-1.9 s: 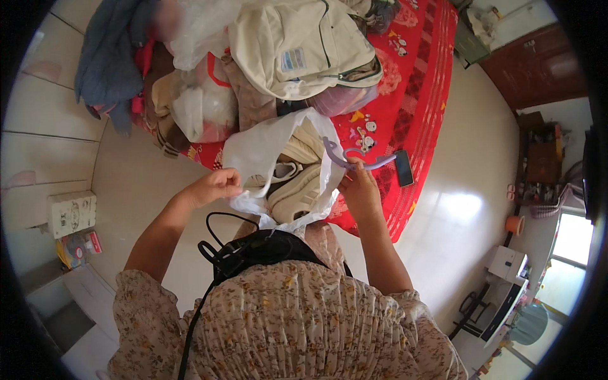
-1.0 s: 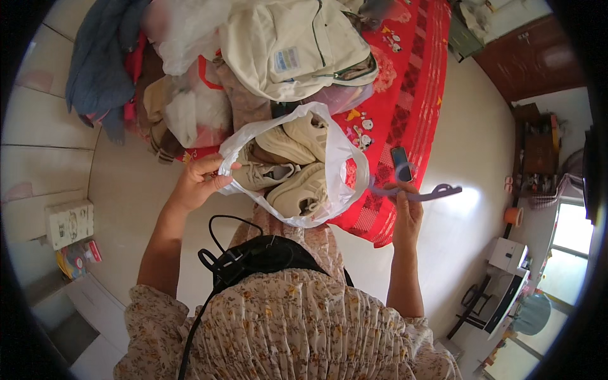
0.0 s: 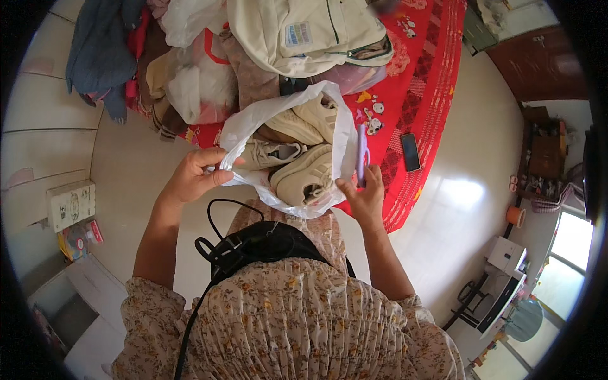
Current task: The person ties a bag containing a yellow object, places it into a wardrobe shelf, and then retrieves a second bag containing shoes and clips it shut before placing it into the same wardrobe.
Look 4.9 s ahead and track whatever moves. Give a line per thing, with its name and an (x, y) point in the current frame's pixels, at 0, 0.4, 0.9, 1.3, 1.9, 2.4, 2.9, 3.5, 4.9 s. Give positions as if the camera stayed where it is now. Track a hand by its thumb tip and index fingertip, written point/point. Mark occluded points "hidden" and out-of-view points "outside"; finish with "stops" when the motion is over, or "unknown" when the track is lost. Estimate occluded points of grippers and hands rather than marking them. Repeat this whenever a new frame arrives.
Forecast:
white plastic bag of shoes: (290, 150) (289, 149) (293, 143) (293, 142) (294, 128) (297, 137) (303, 138) (302, 138) (289, 133)
purple folding hanger: (362, 157) (381, 161) (422, 163) (417, 166) (300, 149) (384, 117) (376, 123) (321, 130) (308, 107)
left hand: (232, 176)/(239, 163) (231, 172)/(238, 158) (218, 154)/(225, 138) (217, 159)/(224, 145) (288, 160)/(310, 122) (309, 125)/(315, 133) (302, 135)/(297, 137) (310, 133)/(309, 128) (294, 140)/(298, 134)
right hand: (338, 180)/(352, 168) (343, 183)/(361, 168) (394, 171)/(395, 180) (386, 180)/(392, 188) (323, 165)/(321, 153) (364, 143)/(365, 126) (383, 110)/(374, 105) (316, 150)/(309, 141) (304, 127)/(303, 120)

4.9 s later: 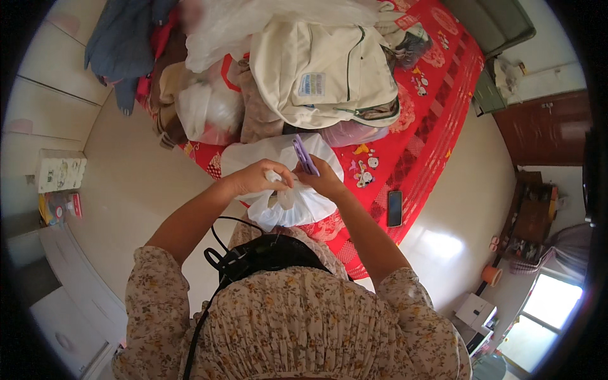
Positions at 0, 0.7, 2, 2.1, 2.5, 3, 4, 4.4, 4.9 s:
white plastic bag of shoes: (282, 179) (282, 176) (305, 176) (305, 175) (295, 177) (291, 171) (289, 174) (294, 173) (296, 176)
purple folding hanger: (305, 157) (291, 167) (288, 170) (288, 175) (286, 187) (306, 182) (296, 187) (291, 182) (294, 177)
left hand: (285, 187)/(291, 182) (280, 186)/(280, 183) (273, 162)/(261, 174) (271, 160)/(261, 174) (252, 176)/(242, 190) (256, 163)/(250, 178) (266, 170)/(270, 166) (256, 188)/(270, 178) (260, 192)/(270, 192)
right hand: (298, 175)/(298, 168) (295, 174)/(301, 167) (286, 178)/(293, 172) (288, 184)/(295, 177) (296, 193)/(298, 181) (303, 189)/(311, 170) (298, 195)/(302, 190) (293, 191)/(299, 186) (295, 187)/(301, 182)

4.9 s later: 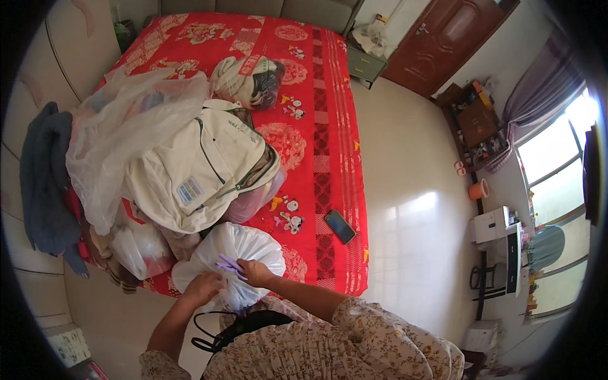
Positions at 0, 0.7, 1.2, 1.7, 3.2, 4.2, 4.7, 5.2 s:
purple folding hanger: (231, 266) (241, 262) (245, 259) (260, 244) (239, 246) (231, 259) (233, 260) (238, 263)
left hand: (216, 292)/(223, 287) (214, 286)/(213, 273) (219, 292)/(217, 286) (201, 268)/(214, 281) (235, 267)/(230, 259) (225, 253)/(229, 266) (223, 254)/(224, 267) (220, 255)/(228, 266)
right hand: (237, 273)/(239, 266) (243, 271)/(245, 267) (245, 267)/(247, 265) (250, 255)/(253, 255) (235, 255)/(231, 249) (221, 275)/(235, 270) (231, 277)/(237, 270) (241, 277)/(245, 268)

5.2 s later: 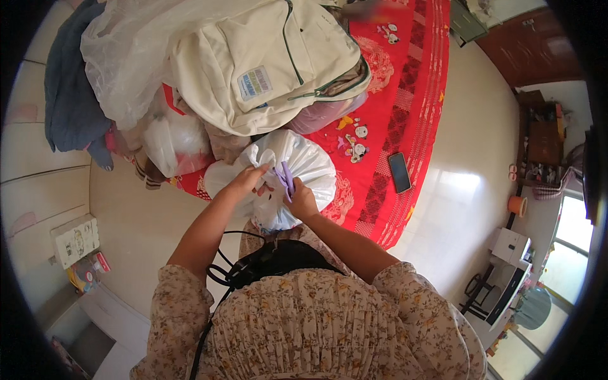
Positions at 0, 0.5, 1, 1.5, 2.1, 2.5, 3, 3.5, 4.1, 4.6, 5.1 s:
purple folding hanger: (286, 179) (265, 164) (273, 191) (259, 167) (271, 161) (266, 163) (264, 167) (267, 172) (273, 172) stops
left hand: (269, 165)/(274, 179) (267, 170)/(273, 173) (262, 178)/(265, 179) (266, 191)/(268, 180) (265, 176)/(266, 171) (267, 183)/(271, 176) (265, 183)/(270, 177) (258, 176)/(265, 184) (268, 186)/(263, 175) (266, 176)/(265, 175) (251, 208)/(254, 202)
right hand: (284, 195)/(292, 187) (278, 172)/(279, 165) (276, 203)/(279, 197) (262, 179)/(266, 170) (272, 177)/(274, 169) (268, 176)/(272, 168) (269, 178)/(272, 171) (270, 179)/(273, 174) (276, 184)/(275, 178) (273, 183)/(273, 172) (277, 180)/(279, 176)

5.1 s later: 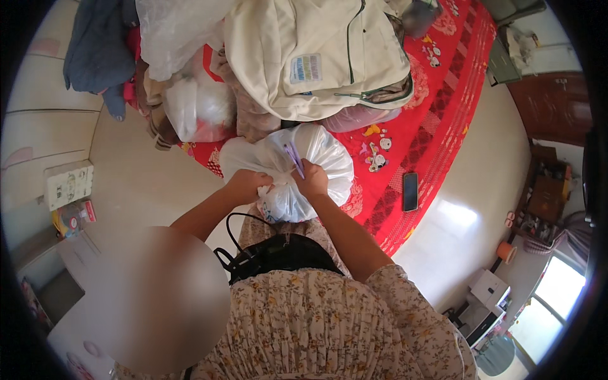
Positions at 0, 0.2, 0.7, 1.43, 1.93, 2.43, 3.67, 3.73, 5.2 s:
white plastic bag of shoes: (290, 171) (291, 170) (303, 178) (171, 237) (209, 304) (214, 291) (116, 277) (115, 278) (56, 287)
purple folding hanger: (295, 160) (321, 166) (354, 232) (323, 227) (248, 205) (170, 157) (82, 195) (79, 199) (55, 276)
left hand: (263, 192)/(269, 188) (267, 186)/(278, 168) (276, 178)/(283, 172) (176, 259)/(172, 249) (227, 309)/(223, 307) (229, 294)/(231, 294) (123, 282)/(125, 284) (121, 282)/(123, 284) (58, 279)/(58, 281)
right hand: (296, 171)/(299, 167) (321, 170)/(321, 168) (349, 238)/(350, 237) (321, 237)/(326, 236) (252, 217)/(257, 211) (175, 162)/(178, 156) (84, 195)/(85, 191) (79, 198)/(80, 194) (57, 277)/(56, 278)

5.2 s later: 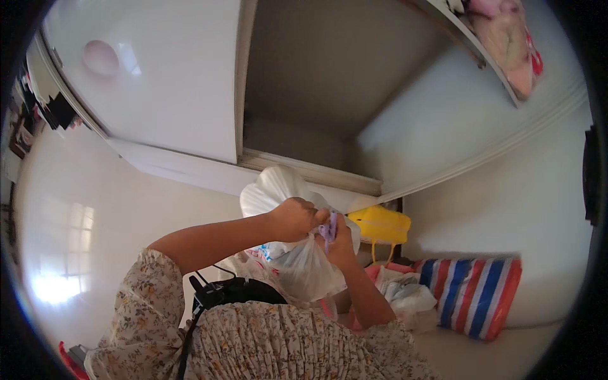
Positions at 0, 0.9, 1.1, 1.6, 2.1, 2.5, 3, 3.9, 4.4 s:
white plastic bag of shoes: (295, 236) (303, 156) (302, 152) (297, 156) (306, 175) stops
purple folding hanger: (329, 229) (342, 125) (329, 135) (324, 149) (352, 168) (302, 168) (208, 231) (187, 226) (186, 228)
left hand: (310, 229)/(315, 219) (167, 181)/(166, 169) (169, 161)/(163, 136) (173, 113)/(167, 93) (172, 130)/(164, 112) (159, 207)/(157, 194) (203, 237)/(198, 214) (180, 218)/(180, 207) (169, 217)/(171, 207)
right hand: (316, 234)/(326, 221) (331, 137)/(337, 118) (333, 142)/(332, 129) (331, 155)/(329, 148) (354, 179)/(354, 165) (298, 185)/(306, 173) (217, 247)/(205, 220) (195, 236)/(182, 215) (193, 237)/(181, 215)

